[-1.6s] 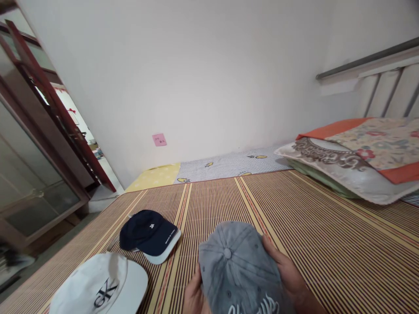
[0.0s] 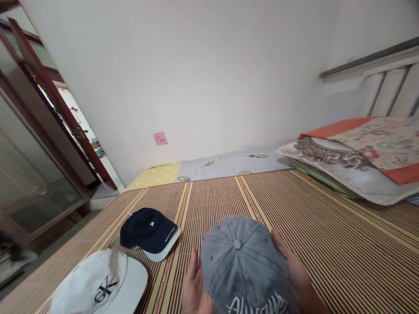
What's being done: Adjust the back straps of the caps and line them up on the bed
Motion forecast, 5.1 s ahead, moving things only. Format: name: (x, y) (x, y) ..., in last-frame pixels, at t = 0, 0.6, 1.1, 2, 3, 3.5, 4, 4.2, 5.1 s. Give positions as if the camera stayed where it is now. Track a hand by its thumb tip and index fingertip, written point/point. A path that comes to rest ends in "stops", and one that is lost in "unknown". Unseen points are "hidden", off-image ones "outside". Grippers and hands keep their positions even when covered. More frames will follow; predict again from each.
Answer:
gray baseball cap with white lettering: (246, 270) (243, 273) (239, 274) (257, 271) (280, 261) (283, 257) (288, 246) (290, 214) (270, 191)
left hand: (196, 246)/(216, 244) (195, 252)/(216, 249) (196, 247)/(214, 242) (221, 245)/(229, 243) (249, 249)/(250, 248) (260, 259)/(261, 256) (282, 254)/(276, 247) (281, 215)/(272, 210) (263, 196)/(264, 197)
right hand: (268, 229)/(249, 236) (265, 232)/(245, 238) (259, 230)/(235, 233) (263, 237)/(259, 238) (287, 230)/(287, 229) (294, 230)/(293, 227) (310, 225)/(304, 221) (330, 223)/(323, 220) (315, 214)/(309, 214)

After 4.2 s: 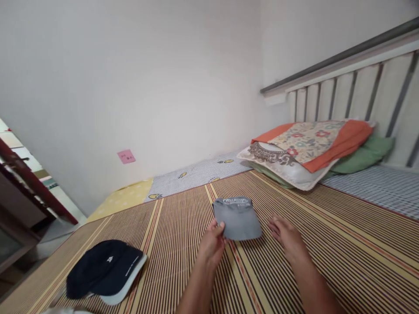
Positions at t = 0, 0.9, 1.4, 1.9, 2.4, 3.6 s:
gray baseball cap with white lettering: (237, 218) (233, 196) (239, 199) (244, 201) (245, 204) (240, 200)
left hand: (229, 221)/(226, 217) (228, 202)/(229, 203) (236, 206)/(236, 206) (235, 193)/(234, 193) (242, 185)/(241, 186) (234, 181)/(231, 180)
right hand: (272, 217)/(270, 215) (258, 213)/(257, 213) (259, 212)/(258, 214) (259, 220)/(257, 218) (259, 225)/(256, 227) (259, 226)/(256, 228)

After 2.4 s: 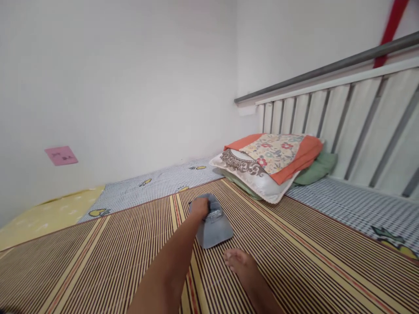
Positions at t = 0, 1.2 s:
left hand: (212, 199)/(210, 200) (202, 194)/(199, 193)

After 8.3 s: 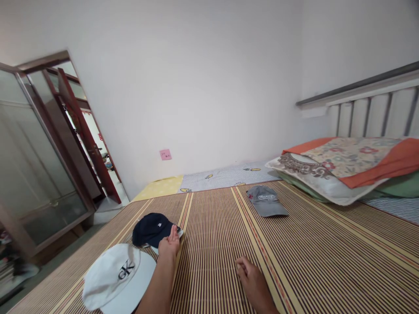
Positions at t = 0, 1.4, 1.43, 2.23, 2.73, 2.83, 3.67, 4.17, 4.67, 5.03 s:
navy baseball cap: (153, 229) hidden hidden (198, 217) (211, 220) (213, 220) (212, 219) (215, 219) (224, 223) (227, 225)
right hand: (240, 264)/(235, 266) (239, 264)/(235, 267) (239, 264)/(235, 267) (240, 264)/(236, 267) (240, 264)/(236, 265) (240, 263)/(236, 265) (238, 258)/(234, 259) (270, 236)/(260, 232) (302, 240)/(296, 248) (281, 240)/(279, 244)

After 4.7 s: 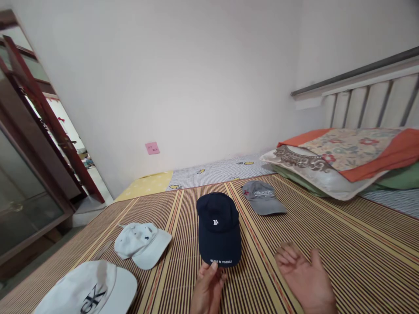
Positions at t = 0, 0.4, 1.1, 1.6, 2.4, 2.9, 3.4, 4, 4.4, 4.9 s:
navy baseball cap: (219, 229) (222, 231) (230, 231) (219, 228) (225, 256) (225, 251) (235, 265) (228, 261) (227, 259) (227, 263)
left hand: (215, 261)/(211, 256) (219, 264)/(217, 259) (227, 271)/(232, 264) unknown
right hand: (307, 244)/(303, 256) (282, 243)/(282, 250) (246, 229)/(238, 216) (238, 237)/(232, 230) (239, 229)/(241, 237) (239, 242)/(248, 246) (232, 250)/(230, 245) (235, 249)/(230, 247) (233, 239)/(234, 245) (225, 247)/(226, 252)

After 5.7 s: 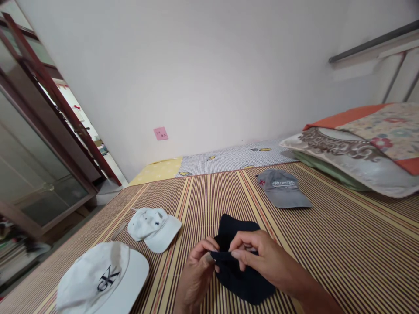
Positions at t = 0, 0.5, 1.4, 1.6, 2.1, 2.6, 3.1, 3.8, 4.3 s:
left hand: (212, 252)/(215, 257) (218, 252)/(222, 260) (219, 249)/(223, 262) (220, 251)/(226, 263) (222, 250)/(223, 264) (226, 253)/(225, 267) (227, 252)/(225, 266) (226, 250)/(223, 264) (225, 248)/(224, 262)
right hand: (232, 253)/(232, 261) (234, 259)/(235, 265) (235, 255)/(236, 263) (234, 257)/(234, 264) (237, 256)/(237, 260) (239, 270)/(242, 275) (239, 264)/(244, 275) (235, 256)/(241, 270) (239, 259)/(243, 269)

